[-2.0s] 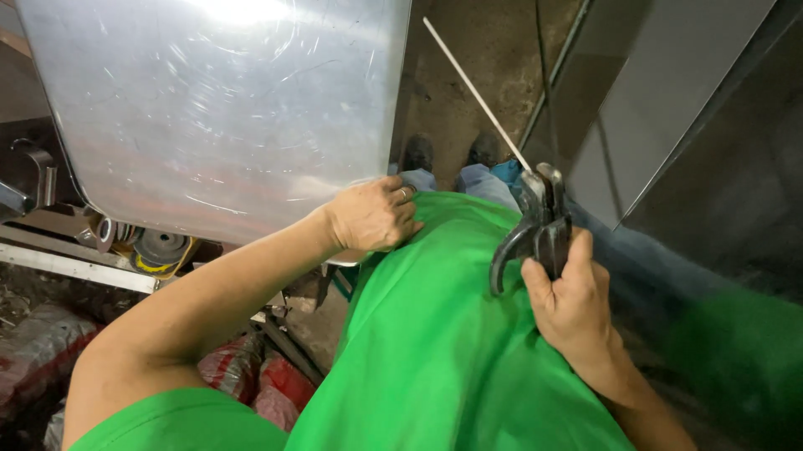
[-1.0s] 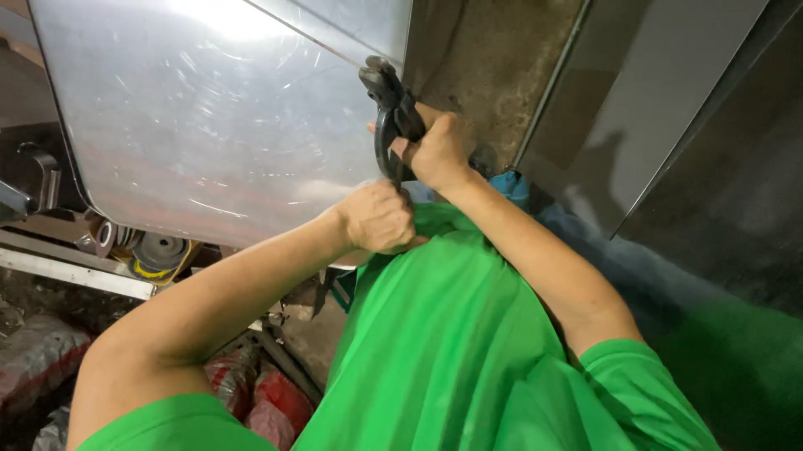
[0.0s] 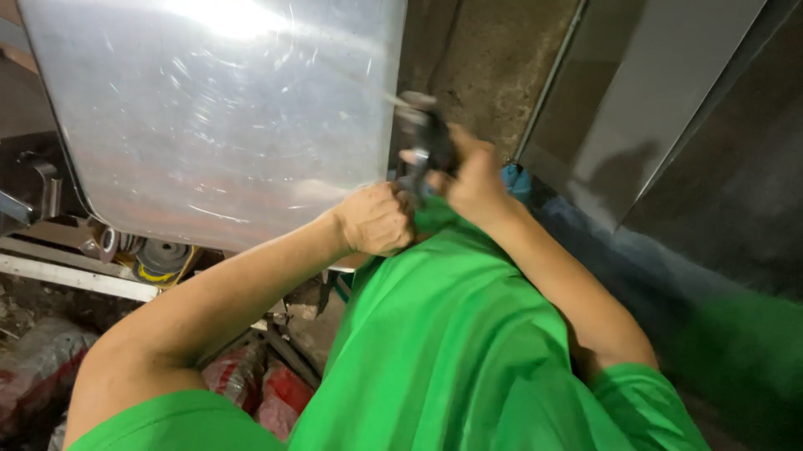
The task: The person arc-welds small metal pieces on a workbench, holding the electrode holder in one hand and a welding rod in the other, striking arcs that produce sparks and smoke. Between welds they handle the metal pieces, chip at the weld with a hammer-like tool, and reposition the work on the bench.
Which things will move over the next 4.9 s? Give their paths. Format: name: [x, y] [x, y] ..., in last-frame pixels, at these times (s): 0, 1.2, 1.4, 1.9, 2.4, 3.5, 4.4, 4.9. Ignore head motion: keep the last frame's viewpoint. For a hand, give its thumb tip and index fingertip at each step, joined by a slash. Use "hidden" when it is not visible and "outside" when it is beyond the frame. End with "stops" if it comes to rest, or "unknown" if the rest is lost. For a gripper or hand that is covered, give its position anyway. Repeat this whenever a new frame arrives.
black electrode holder with welding rod: [427, 142] [535, 207] [534, 206] [533, 206] [535, 204] [538, 202] [326, 172] [292, 132]
left hand: [417, 240]/[388, 227] [424, 238]/[387, 226] [423, 238]/[388, 227] [422, 239]/[389, 227] [422, 238]/[388, 228] [421, 239]/[390, 227] [426, 198]/[414, 173] [372, 133]/[362, 160]
right hand: [422, 169]/[424, 136] [527, 234]/[549, 221] [526, 232]/[550, 221] [525, 228]/[546, 217] [526, 230]/[548, 217] [530, 228]/[547, 215] [363, 207]/[354, 149] outside

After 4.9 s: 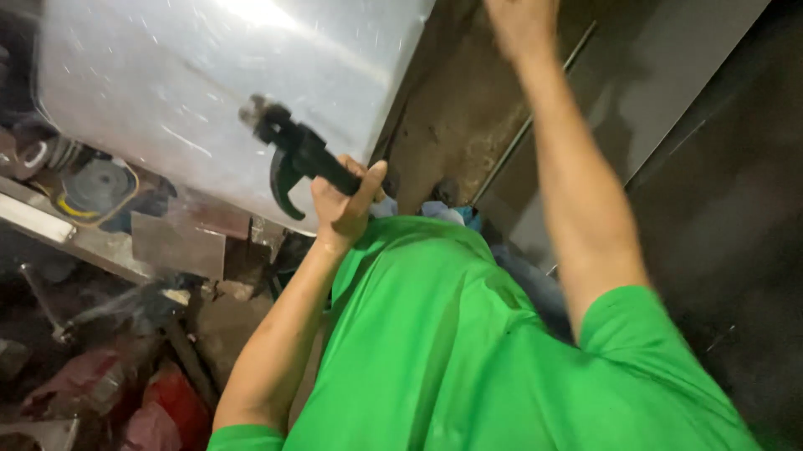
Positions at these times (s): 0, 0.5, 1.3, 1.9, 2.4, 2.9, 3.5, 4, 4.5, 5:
black electrode holder with welding rod: [305, 150] [311, 149] [319, 155] [322, 156] [327, 163] [343, 179] [465, 182] [482, 207] [460, 230] [462, 228]
hammer with yellow handle: hidden [475, 91] [479, 98] [488, 79] [487, 42] hidden hidden hidden hidden hidden
left hand: [381, 174]/[365, 194] [390, 167]/[374, 188] [394, 166]/[378, 186] [393, 165]/[377, 186] [393, 169]/[375, 185] [392, 181]/[374, 197] [405, 232]/[383, 208] [330, 114]/[321, 115] [324, 112]/[319, 108] [327, 113]/[318, 98]
right hand: [485, 2]/[498, 3] [466, 90]/[473, 102] [463, 102]/[470, 106] [470, 84]/[476, 91] [476, 49]/[495, 57] unknown

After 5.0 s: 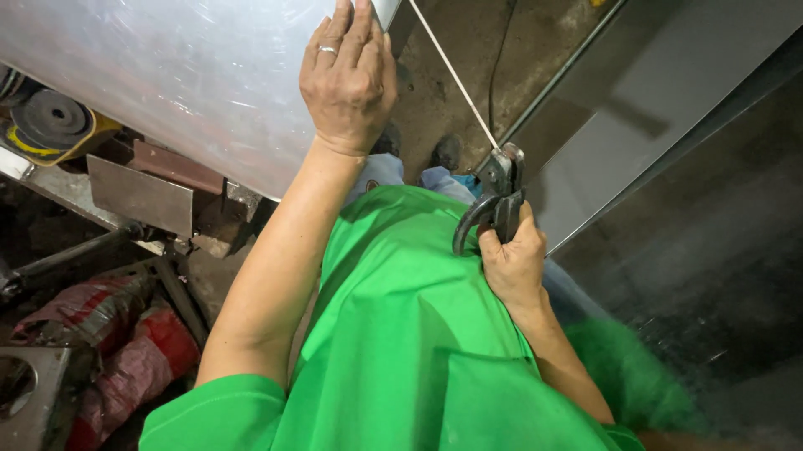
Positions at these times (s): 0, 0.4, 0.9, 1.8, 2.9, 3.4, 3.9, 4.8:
black electrode holder with welding rod: [502, 198] [504, 195] [504, 196] [503, 196] [503, 193] [368, 94] [190, 171] [325, 119]
hammer with yellow handle: hidden outside outside outside outside outside [529, 29] [478, 55]
left hand: [381, 36]/[374, 14] [382, 32]/[375, 15] [383, 35]/[375, 14] [380, 37]/[374, 16] [378, 39]/[367, 18] [415, 191]/[401, 134] [302, 166]/[290, 190] [382, 132]/[368, 132]
right hand: [485, 220]/[495, 208] [489, 221]/[495, 203] [489, 221]/[496, 206] [486, 218]/[493, 204] [486, 215]/[492, 198] [377, 150]/[385, 116] unknown

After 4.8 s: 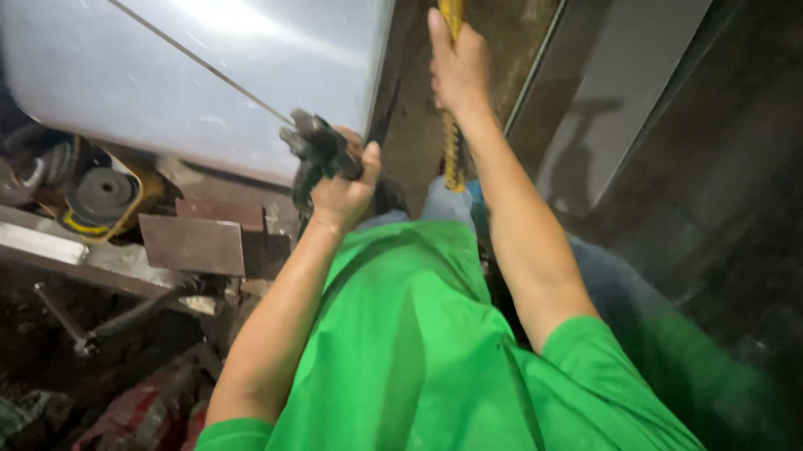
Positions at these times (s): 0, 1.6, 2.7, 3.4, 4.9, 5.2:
black electrode holder with welding rod: [322, 153] [335, 153] [497, 196] [490, 188] stops
hammer with yellow handle: [450, 50] outside stops
left hand: [377, 149]/[365, 153] [398, 156]/[381, 163] [350, 75]/[341, 53] [359, 66]/[341, 45] [357, 65]/[338, 34] [356, 65]/[337, 34]
right hand: [446, 10]/[448, 47] [405, 149]/[385, 69] [486, 221]/[500, 208] [482, 212]/[493, 197] stops

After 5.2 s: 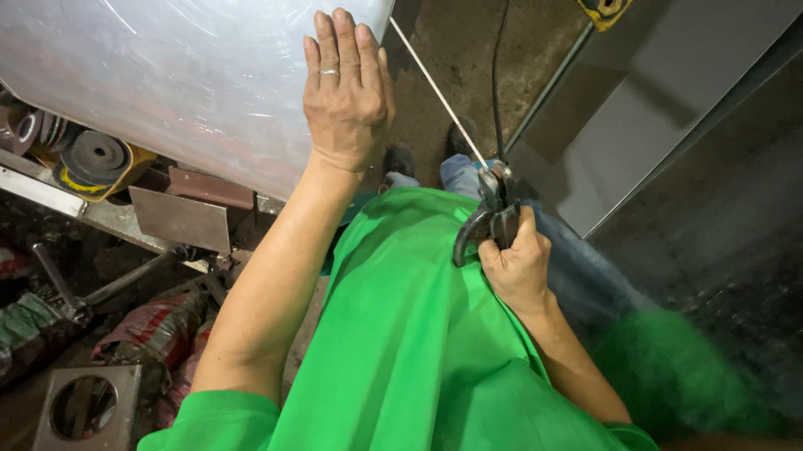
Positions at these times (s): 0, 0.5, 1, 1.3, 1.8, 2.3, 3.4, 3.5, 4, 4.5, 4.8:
black electrode holder with welding rod: [497, 210] [497, 210] [498, 209] [497, 209] [497, 208] [498, 209] [500, 207] [499, 209] [503, 210] [485, 121] [280, 124]
left hand: [373, 57]/[356, 21] [375, 57]/[357, 22] [375, 56]/[356, 21] [373, 56]/[356, 20] [375, 56]/[356, 20] [372, 55]/[354, 20] [373, 66]/[355, 19] [373, 64]/[355, 19] [379, 57]/[355, 22] [388, 88]/[384, 48] [381, 180]/[359, 149]
right hand: [488, 229]/[503, 216] [487, 227]/[503, 216] [489, 227]/[502, 213] [488, 227]/[502, 213] [488, 227]/[502, 211] [488, 227]/[503, 215] [484, 232]/[501, 214] [479, 230]/[499, 214] [489, 227]/[501, 208] [461, 165]/[466, 144] [330, 141]/[324, 88]

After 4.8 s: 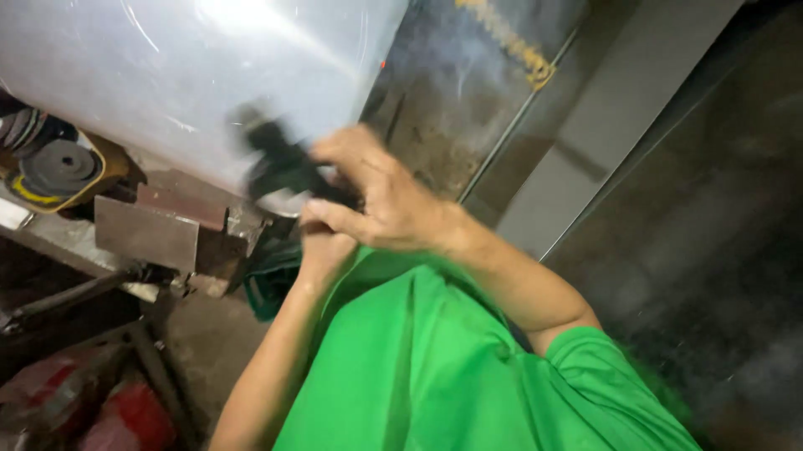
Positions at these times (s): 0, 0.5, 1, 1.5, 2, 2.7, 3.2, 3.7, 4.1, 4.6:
black electrode holder with welding rod: [286, 169] [203, 147] [252, 149] [232, 160] [225, 169] [258, 195] [262, 195] [262, 204] [272, 192] [367, 224]
hammer with yellow handle: [496, 28] [439, 38] [460, 161] [387, 162] [410, 152] [422, 130] [448, 152] [429, 140] [447, 56] [492, 140]
left hand: [370, 222]/[351, 195] [298, 179]/[289, 199] [317, 193]/[307, 209] [295, 202]/[285, 220] [298, 209]/[288, 224] [324, 218]/[315, 231] [332, 212]/[319, 225] [331, 209]/[323, 221] [333, 205]/[324, 219] [388, 242]/[378, 243]
right hand: [336, 184]/[336, 140] [432, 67]/[449, 62] [440, 148]/[442, 161] [372, 141]/[377, 158] [401, 132]/[400, 153] [415, 137]/[426, 144] [429, 157]/[439, 163] [425, 156]/[439, 160] [441, 63]/[454, 40] [357, 280]/[366, 240]

